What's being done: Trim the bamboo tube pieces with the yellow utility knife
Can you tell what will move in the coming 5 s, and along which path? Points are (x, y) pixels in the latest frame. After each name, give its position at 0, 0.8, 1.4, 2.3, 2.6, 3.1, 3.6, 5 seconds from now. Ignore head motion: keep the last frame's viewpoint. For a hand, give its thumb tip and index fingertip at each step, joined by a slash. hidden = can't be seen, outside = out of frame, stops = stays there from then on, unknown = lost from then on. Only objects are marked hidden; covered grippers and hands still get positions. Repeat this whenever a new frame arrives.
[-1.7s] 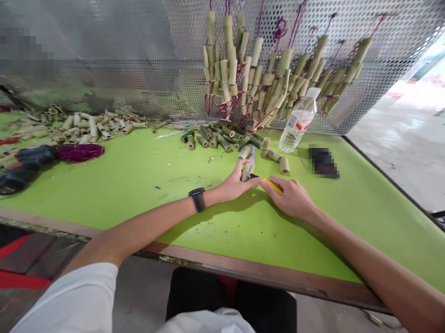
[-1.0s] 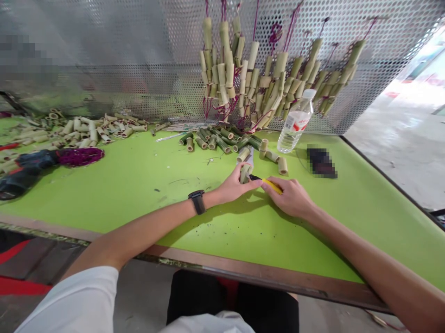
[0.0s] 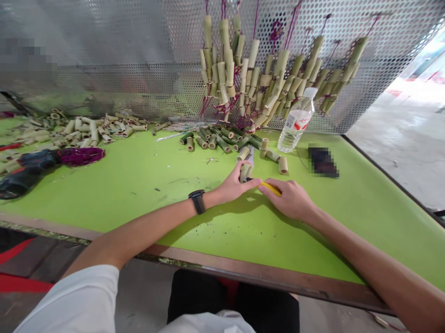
yellow utility knife: (268, 187) (270, 183) (270, 182) (269, 185) (273, 179) (272, 182) (273, 180) (269, 184)
right hand: (256, 184)/(263, 194) (260, 180)/(266, 191) (260, 180)/(266, 191) (258, 181)/(264, 193) (264, 177)/(267, 184) (262, 179)/(266, 190) (265, 177)/(267, 185) (259, 181)/(268, 193)

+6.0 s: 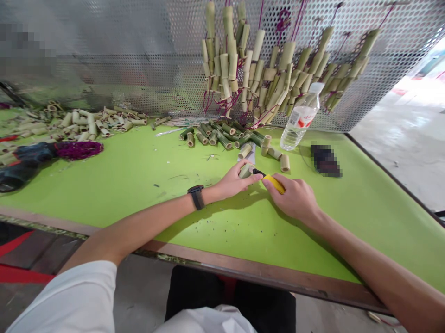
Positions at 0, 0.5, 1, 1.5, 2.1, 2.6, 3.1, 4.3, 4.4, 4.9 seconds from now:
yellow utility knife: (272, 181) (272, 180) (274, 179) (273, 180) (271, 183) (270, 183) (270, 186) (274, 181) (271, 184) (291, 167)
short pale green bamboo tube: (245, 171) (245, 170) (245, 168) (247, 172) (246, 172) (247, 172) (246, 171) (247, 171) (247, 172) (252, 181)
left hand: (269, 176)/(254, 170) (267, 175)/(254, 170) (254, 172)/(248, 162) (255, 175)/(253, 166) (266, 180)/(254, 167) (268, 180)/(257, 170) (265, 179)/(256, 167) (256, 177)/(255, 170) (256, 178)/(255, 172) (258, 183)/(256, 176)
right hand: (262, 178)/(269, 188) (263, 175)/(270, 185) (263, 174)/(270, 187) (263, 177)/(275, 191) (260, 181)/(274, 195) (259, 181)/(272, 195) (258, 182)/(269, 198) (262, 176)/(277, 192) (260, 179)/(275, 194) (279, 162)/(284, 180)

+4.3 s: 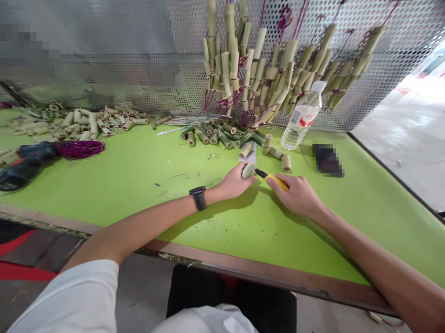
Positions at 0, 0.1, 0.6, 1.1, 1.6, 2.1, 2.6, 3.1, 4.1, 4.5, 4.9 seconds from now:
yellow utility knife: (275, 180) (273, 183) (293, 166) (276, 179) (271, 186) (272, 185) (271, 181) (273, 181) (277, 175) (272, 185) (274, 186)
short pale green bamboo tube: (248, 170) (248, 172) (253, 181) (243, 169) (246, 168) (248, 168) (247, 169) (248, 171) (246, 167) (243, 169) (244, 173)
left hand: (257, 177)/(256, 169) (257, 178)/(256, 171) (259, 183)/(257, 176) (245, 162)/(247, 158) (250, 161)/(250, 157) (260, 175)/(256, 159) (266, 175)/(256, 160) (269, 175)/(257, 163) (264, 168)/(252, 159) (248, 156)/(245, 160) (253, 161)/(246, 167)
right hand: (264, 176)/(279, 192) (262, 178)/(276, 194) (280, 161)/(286, 180) (265, 176)/(278, 191) (262, 184)/(268, 193) (262, 183)/(265, 187) (263, 180)/(269, 186) (263, 179)/(269, 187) (267, 173)/(271, 182) (263, 183)/(270, 194) (266, 187)/(262, 186)

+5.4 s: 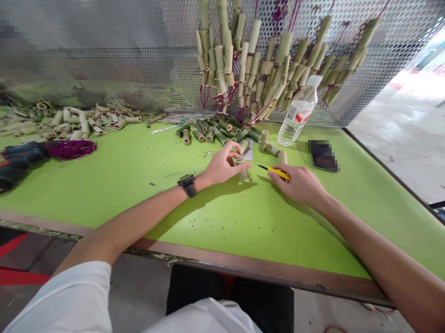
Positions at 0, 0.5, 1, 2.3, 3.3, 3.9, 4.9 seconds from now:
yellow utility knife: (277, 172) (285, 163) (274, 175) (269, 177) (268, 178) (273, 174) (267, 171)
left hand: (251, 165)/(242, 156) (249, 175)/(241, 170) (264, 178)/(254, 165) (267, 173)/(250, 172) (266, 172)/(249, 173) (264, 169)/(248, 169) (263, 163)/(251, 169)
right hand: (267, 172)/(268, 173) (274, 160)/(275, 167) (265, 174)/(264, 174) (261, 176)/(261, 174) (259, 176)/(259, 176) (264, 171)/(265, 172) (258, 169)/(261, 168)

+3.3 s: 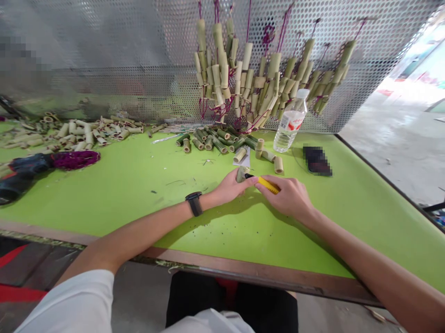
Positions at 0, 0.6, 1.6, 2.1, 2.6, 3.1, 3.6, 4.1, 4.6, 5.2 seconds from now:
yellow utility knife: (265, 183) (269, 179) (264, 177) (272, 176) (266, 182) (285, 166) (275, 174) (271, 180) (266, 185) (264, 184)
left hand: (262, 178)/(247, 179) (260, 175)/(246, 175) (259, 169)/(248, 175) (250, 171)/(243, 171) (251, 181)/(247, 179) (255, 182)/(250, 179) (252, 177)/(247, 171) (239, 157)/(246, 167) (255, 180)/(248, 165) (258, 177)/(248, 165)
right hand: (255, 182)/(257, 182) (260, 177)/(262, 178) (254, 175)/(258, 174) (262, 175)/(265, 177) (257, 181)/(260, 184) (272, 164)/(275, 169) (265, 171)/(270, 177) (260, 180)/(266, 185) (256, 186)/(261, 190) (252, 182)/(258, 188)

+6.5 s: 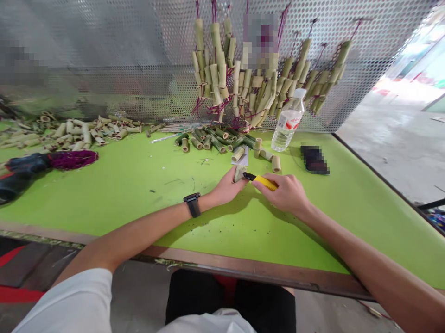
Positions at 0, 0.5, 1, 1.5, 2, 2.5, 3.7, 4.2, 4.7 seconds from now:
yellow utility knife: (263, 181) (270, 171) (266, 179) (281, 166) (266, 180) (264, 180) (264, 180) (263, 182) (265, 175)
right hand: (252, 180)/(258, 186) (264, 168)/(271, 176) (256, 179)/(264, 188) (268, 164)/(275, 175) (255, 181)/(264, 189) (252, 179)/(264, 190) (254, 177)/(264, 187) (252, 181)/(263, 191) (255, 173)/(263, 184)

